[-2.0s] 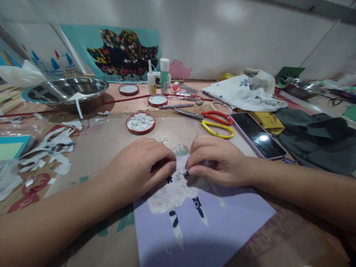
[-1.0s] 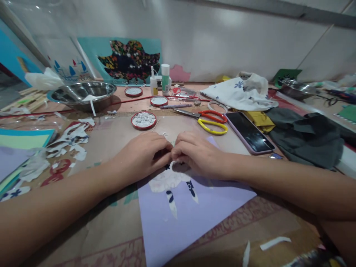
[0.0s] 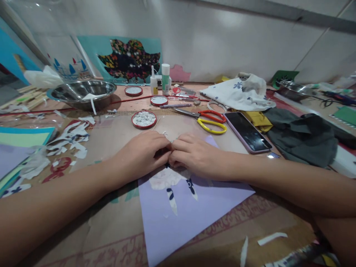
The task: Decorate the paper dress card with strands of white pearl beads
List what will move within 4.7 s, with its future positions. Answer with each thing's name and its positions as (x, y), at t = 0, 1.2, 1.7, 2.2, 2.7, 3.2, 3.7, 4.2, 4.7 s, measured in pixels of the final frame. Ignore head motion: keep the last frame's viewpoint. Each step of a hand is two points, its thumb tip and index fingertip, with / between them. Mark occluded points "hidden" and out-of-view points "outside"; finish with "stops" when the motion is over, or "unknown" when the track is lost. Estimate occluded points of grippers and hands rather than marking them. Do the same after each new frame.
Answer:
left hand: (171, 152)/(164, 157) (174, 164)/(172, 164) (173, 165)/(174, 167) (172, 163)/(172, 165) (173, 161)/(174, 164) (173, 160)/(175, 162) (176, 160)/(175, 164) (169, 159)/(172, 163) (172, 168)/(174, 169)
right hand: (172, 162)/(174, 166) (185, 125)/(186, 128) (185, 127)/(185, 129) (184, 127)/(184, 130) stops

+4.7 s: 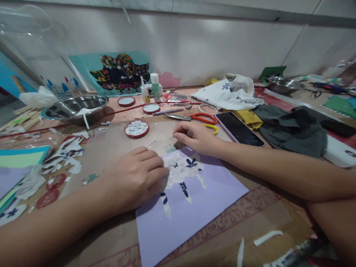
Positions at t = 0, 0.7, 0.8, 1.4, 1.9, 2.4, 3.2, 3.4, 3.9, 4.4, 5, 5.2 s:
red and yellow scissors: (196, 119) (196, 119) (196, 119) (196, 119) (196, 119) (196, 119) (196, 119) (196, 119) (196, 119) (194, 121) (181, 133) (181, 134)
left hand: (165, 175)/(168, 175) (165, 170)/(172, 168) (166, 172)/(172, 169) (160, 166)/(164, 168) (154, 141)/(154, 139) (155, 140)/(157, 140) (153, 133)/(154, 136) (158, 132)/(157, 136) (163, 138)/(159, 142) (159, 135)/(157, 140) (154, 131)/(152, 135) (156, 133)/(153, 136)
right hand: (175, 135)/(175, 137) (174, 136)/(175, 138) (175, 137)/(175, 139) (175, 136)/(175, 138) (175, 135)/(174, 139) (167, 159)/(160, 153) (167, 164)/(161, 156) (169, 153)/(165, 152) (181, 133)/(175, 131) (198, 125)/(186, 115) (174, 148)/(173, 130) (173, 151)/(172, 132)

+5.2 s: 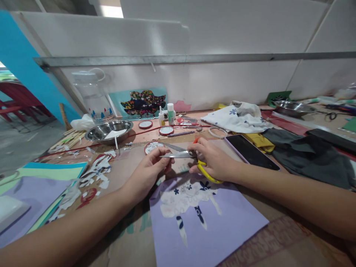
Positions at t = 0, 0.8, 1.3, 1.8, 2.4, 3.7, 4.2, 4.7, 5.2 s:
red and yellow scissors: (195, 156) (192, 159) (192, 158) (193, 158) (195, 150) (200, 145) stops
short white pearl strand: (170, 155) (172, 161) hidden hidden (173, 158) (183, 169) (183, 170) (183, 169) (188, 184)
left hand: (174, 156)/(171, 158) (176, 162)/(174, 163) (175, 162)/(172, 163) (175, 162)/(173, 164) (176, 158)/(174, 164) (183, 170)/(182, 169) (185, 172)/(182, 168) (184, 174)/(183, 167) (181, 184)/(183, 176)
right hand: (187, 172)/(186, 153) (187, 172)/(184, 154) (187, 172)/(186, 153) (187, 169)/(186, 154) (191, 158)/(188, 145) (185, 172)/(184, 171) (186, 171)/(184, 173) (188, 171)/(186, 173) (193, 183)/(193, 184)

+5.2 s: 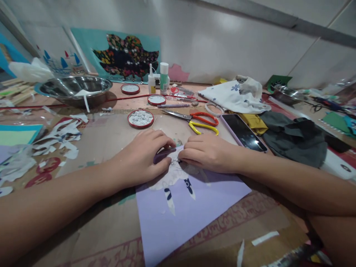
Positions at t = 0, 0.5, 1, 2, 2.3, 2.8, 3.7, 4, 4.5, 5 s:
purple paper card with white dress: (185, 195) (185, 195) (185, 195) (185, 195) (185, 195) (185, 195) (185, 195) (185, 195) (212, 165) (208, 166)
narrow white paper strip: (86, 103) (86, 103) (86, 103) (86, 103) (86, 103) (86, 103) (86, 103) (86, 103) (83, 94) (79, 84)
left hand: (170, 158)/(173, 150) (169, 159)/(174, 153) (169, 159)/(174, 154) (168, 159)/(179, 159) (171, 161)/(179, 163) (146, 117)/(153, 118) (115, 100)/(125, 104) (71, 94)/(84, 92) (85, 98)/(86, 99) (81, 84)/(83, 89)
right hand: (183, 158)/(183, 159) (184, 158)/(184, 163) (187, 162)/(186, 165) (189, 163)/(185, 167) (188, 163)/(183, 166) (180, 163)/(186, 164) (180, 151)/(172, 139) (185, 140)/(179, 132) (190, 141)/(184, 136) (188, 142)/(182, 136)

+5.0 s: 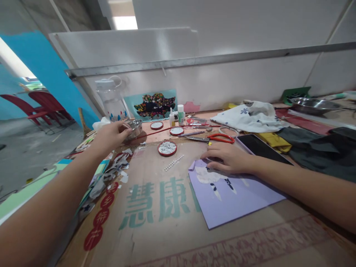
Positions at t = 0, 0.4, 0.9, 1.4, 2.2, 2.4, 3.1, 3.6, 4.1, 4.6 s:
clear sheet of pearl beads: (174, 163) (174, 163) (174, 163) (175, 158) (182, 154) (182, 153) (180, 199) (188, 202) stops
left hand: (131, 131)/(130, 133) (134, 129)/(133, 132) (173, 154)/(170, 155) (175, 158)/(170, 159) (178, 160)/(175, 157) (172, 164)/(174, 165) (175, 182)/(177, 179) (178, 182)/(179, 183) stops
right hand: (207, 166)/(202, 161) (207, 166)/(201, 161) (209, 172)/(207, 170) (174, 160)/(176, 160) (184, 143)/(185, 145) (186, 137)/(189, 138) (190, 186)/(183, 189) (190, 206)/(199, 195) (183, 192)/(191, 185) (185, 193)/(195, 188)

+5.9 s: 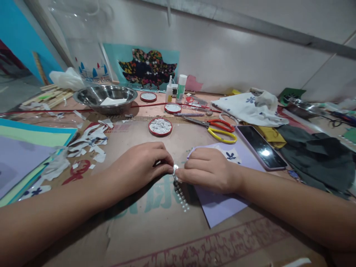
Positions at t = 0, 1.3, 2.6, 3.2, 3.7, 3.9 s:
left hand: (170, 165)/(171, 167) (171, 168)/(173, 165) (173, 167)/(176, 171) stops
right hand: (182, 178)/(179, 176) (186, 184)/(190, 188) (188, 183)/(189, 187) (188, 186)/(191, 191) (189, 204)/(191, 198) (189, 204)/(190, 201)

